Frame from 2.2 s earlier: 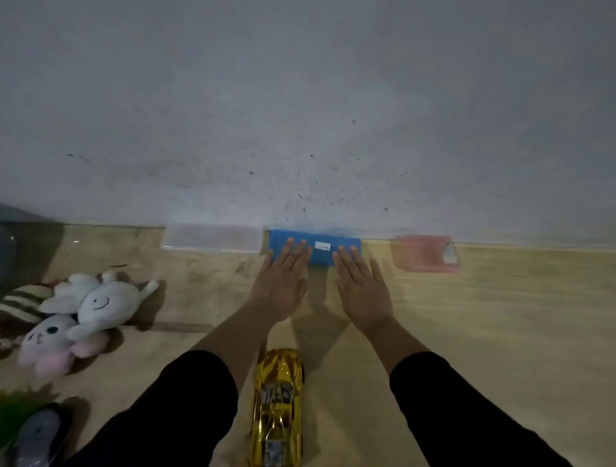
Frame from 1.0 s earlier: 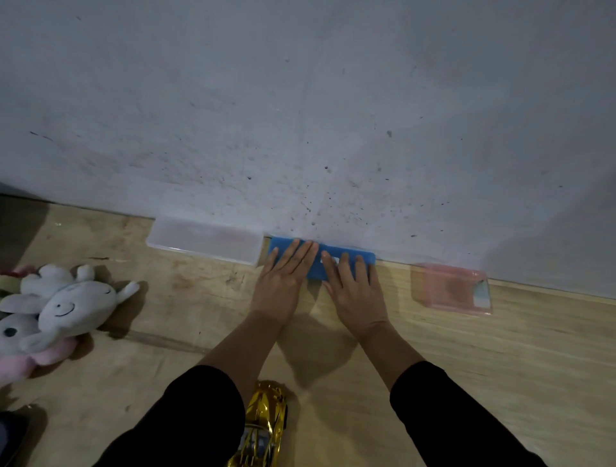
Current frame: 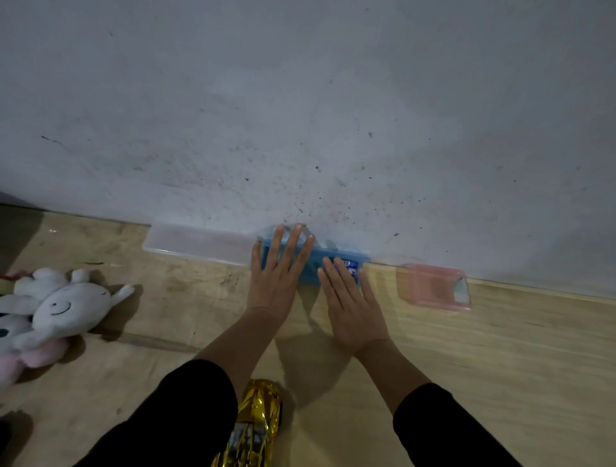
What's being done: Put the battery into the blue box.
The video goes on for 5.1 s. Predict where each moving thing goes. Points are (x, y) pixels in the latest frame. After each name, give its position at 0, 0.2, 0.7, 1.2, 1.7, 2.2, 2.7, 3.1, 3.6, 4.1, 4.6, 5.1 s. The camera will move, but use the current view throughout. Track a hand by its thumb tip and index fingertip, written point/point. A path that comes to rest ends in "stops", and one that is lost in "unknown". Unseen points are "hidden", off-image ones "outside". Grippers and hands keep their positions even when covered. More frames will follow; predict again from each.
left hand: (277, 274)/(303, 230) (283, 278)/(297, 230) (288, 280)/(296, 231) (281, 280)/(296, 229) (280, 280)/(296, 230) (279, 279)/(296, 231) (286, 286)/(295, 234) (283, 276)/(296, 234) (286, 281)/(296, 235) (278, 287)/(300, 238) (290, 288)/(296, 262) (246, 278)/(256, 245)
right hand: (336, 298)/(324, 263) (329, 285)/(328, 251) (315, 297)/(315, 265) (312, 286)/(314, 253) (312, 287)/(316, 255) (312, 287)/(315, 259) (309, 290)/(316, 262) (304, 301)/(316, 295) (306, 296)/(312, 268) (326, 274)/(336, 251) (318, 294)/(326, 259) (297, 275)/(304, 263)

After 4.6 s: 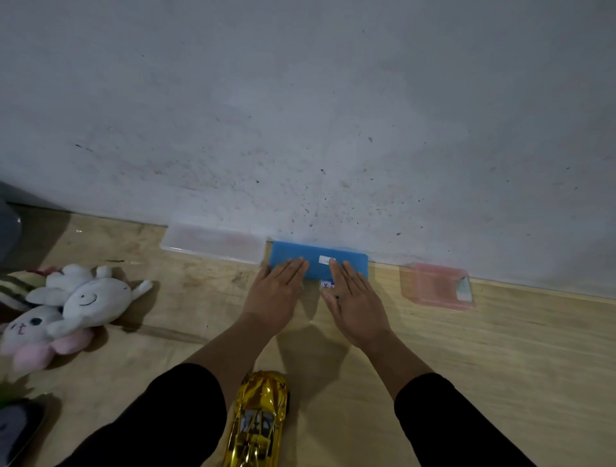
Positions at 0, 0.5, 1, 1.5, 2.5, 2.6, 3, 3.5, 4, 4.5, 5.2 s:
red and clear screwdriver: hidden hidden hidden hidden hidden hidden (194, 237) (194, 237) (191, 243) (189, 250) (195, 255)
left hand: (298, 286)/(303, 261) (256, 275)/(265, 244) (178, 248)/(188, 222) (177, 276)/(189, 246) (177, 249)/(186, 207) (179, 261)/(184, 208) (178, 262)/(178, 206) (177, 262)/(178, 206) (177, 258)/(181, 206) (180, 260)/(182, 207) (174, 261)/(178, 208)
right hand: (324, 290)/(332, 258) (304, 272)/(310, 262) (207, 274)/(222, 257) (218, 273)/(221, 238) (225, 255)/(207, 222) (226, 242)/(204, 208) (226, 254)/(226, 222) (212, 278)/(211, 249) (201, 270)/(197, 251) (197, 256)/(194, 248) (209, 265)/(184, 233)

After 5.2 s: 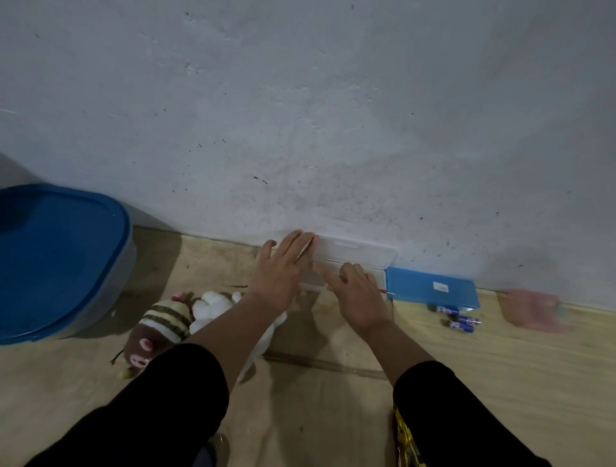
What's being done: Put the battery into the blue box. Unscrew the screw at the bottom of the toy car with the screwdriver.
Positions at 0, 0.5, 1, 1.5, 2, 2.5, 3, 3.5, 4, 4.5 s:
gold toy car: (407, 443) (407, 443) (407, 443) (399, 438) (402, 439) (392, 423) (420, 401) (449, 378) (421, 351) (424, 354)
red and clear screwdriver: (371, 289) (418, 294) outside outside outside stops
left hand: (302, 286)/(311, 235) (348, 309)/(344, 236) outside/(437, 372) outside/(435, 419) outside/(435, 419) outside/(423, 428) outside/(474, 412) outside/(546, 416) (469, 407)/(458, 319) (460, 402)/(469, 356)
right hand: (334, 291)/(314, 260) (381, 292)/(393, 253) (491, 434)/(495, 383) (478, 466)/(479, 418) outside/(456, 413) (449, 466)/(437, 415) (478, 438)/(467, 383) (537, 425)/(535, 355) (485, 394)/(477, 320) (479, 383)/(482, 321)

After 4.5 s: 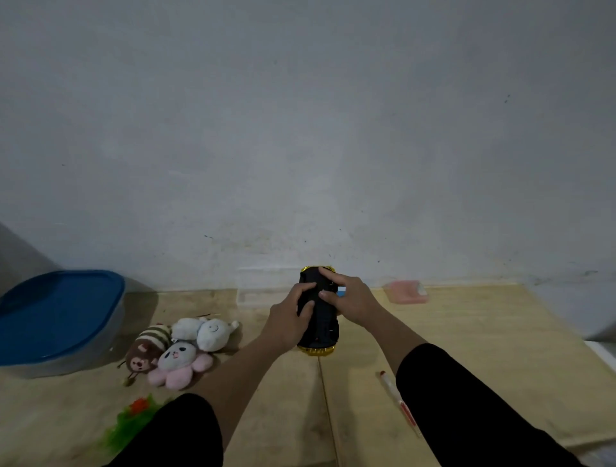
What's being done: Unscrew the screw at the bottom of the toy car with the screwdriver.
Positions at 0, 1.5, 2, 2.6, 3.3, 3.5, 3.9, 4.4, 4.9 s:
gold toy car: (318, 310) (342, 366) (348, 348) (337, 347) (332, 350) (333, 350) (326, 349) stops
red and clear screwdriver: (398, 401) (411, 387) (401, 296) (375, 299) (370, 308) (365, 307) (356, 303) stops
left hand: (311, 298)/(314, 280) (366, 380)/(345, 345) (367, 363)/(348, 328) (350, 366)/(337, 327) (341, 362)/(331, 329) (339, 360)/(328, 328) (329, 362)/(323, 329) stops
right hand: (321, 291)/(320, 267) (389, 366)/(383, 348) (388, 280)/(391, 270) (369, 279)/(372, 269) (366, 284)/(369, 273) (358, 286)/(358, 272) (356, 290)/(341, 265) (345, 280)/(335, 268) (338, 279)/(334, 271)

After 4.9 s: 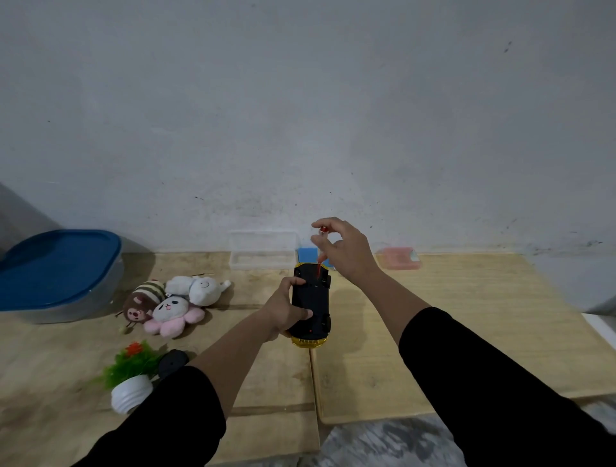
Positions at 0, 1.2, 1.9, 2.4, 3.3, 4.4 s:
gold toy car: (310, 304) (303, 300) (304, 303) (336, 320) (348, 333) (385, 318)
red and clear screwdriver: (321, 252) (311, 248) (318, 249) (386, 345) (402, 353) (391, 341)
left hand: (310, 314)/(305, 285) (300, 310)/(298, 281) (302, 313)/(300, 284) (337, 330)/(332, 303) (351, 342)/(342, 318) (391, 332)/(377, 298)
right hand: (316, 235)/(313, 227) (305, 236)/(304, 224) (321, 227)/(331, 202) (373, 316)/(378, 298) (376, 325)/(377, 308) (392, 306)/(385, 285)

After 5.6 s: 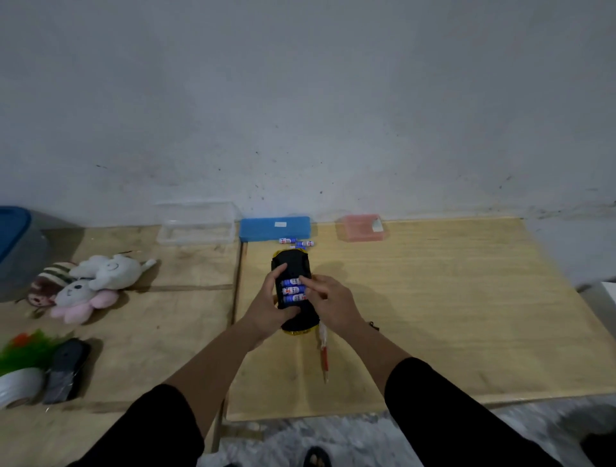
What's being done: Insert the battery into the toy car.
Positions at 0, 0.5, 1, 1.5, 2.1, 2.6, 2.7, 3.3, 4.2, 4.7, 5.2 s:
gold toy car: (294, 291) (253, 278) (227, 284) (222, 291) (223, 289) (240, 294) (245, 292) (264, 265) (274, 283) (270, 290) (279, 295)
blue AA battery: (293, 282) (253, 270) (227, 275) (227, 280) (223, 272) (236, 288) (241, 283) (271, 244) hidden hidden hidden
blue AA battery: (294, 290) (253, 278) (227, 284) (221, 290) (223, 286) (238, 289) (241, 289) (263, 261) (272, 279) (268, 286) (277, 290)
left hand: (299, 310)/(289, 265) (258, 301)/(247, 252) (227, 307)/(224, 256) (216, 314)/(222, 260) (218, 310)/(223, 258) (239, 308)/(235, 263) (245, 305)/(240, 261) (265, 279)/(254, 236) (277, 299)/(267, 250) (274, 310)/(259, 247) (283, 316)/(268, 255)
right hand: (308, 288)/(301, 276) (267, 277)/(263, 265) (247, 277)/(237, 272) (235, 282)/(238, 273) (237, 251)/(242, 240) (242, 271)/(237, 264) (245, 275)/(241, 265) (272, 240)/(272, 236) (274, 279)/(264, 276) (273, 292)/(255, 283) (276, 298)/(265, 288)

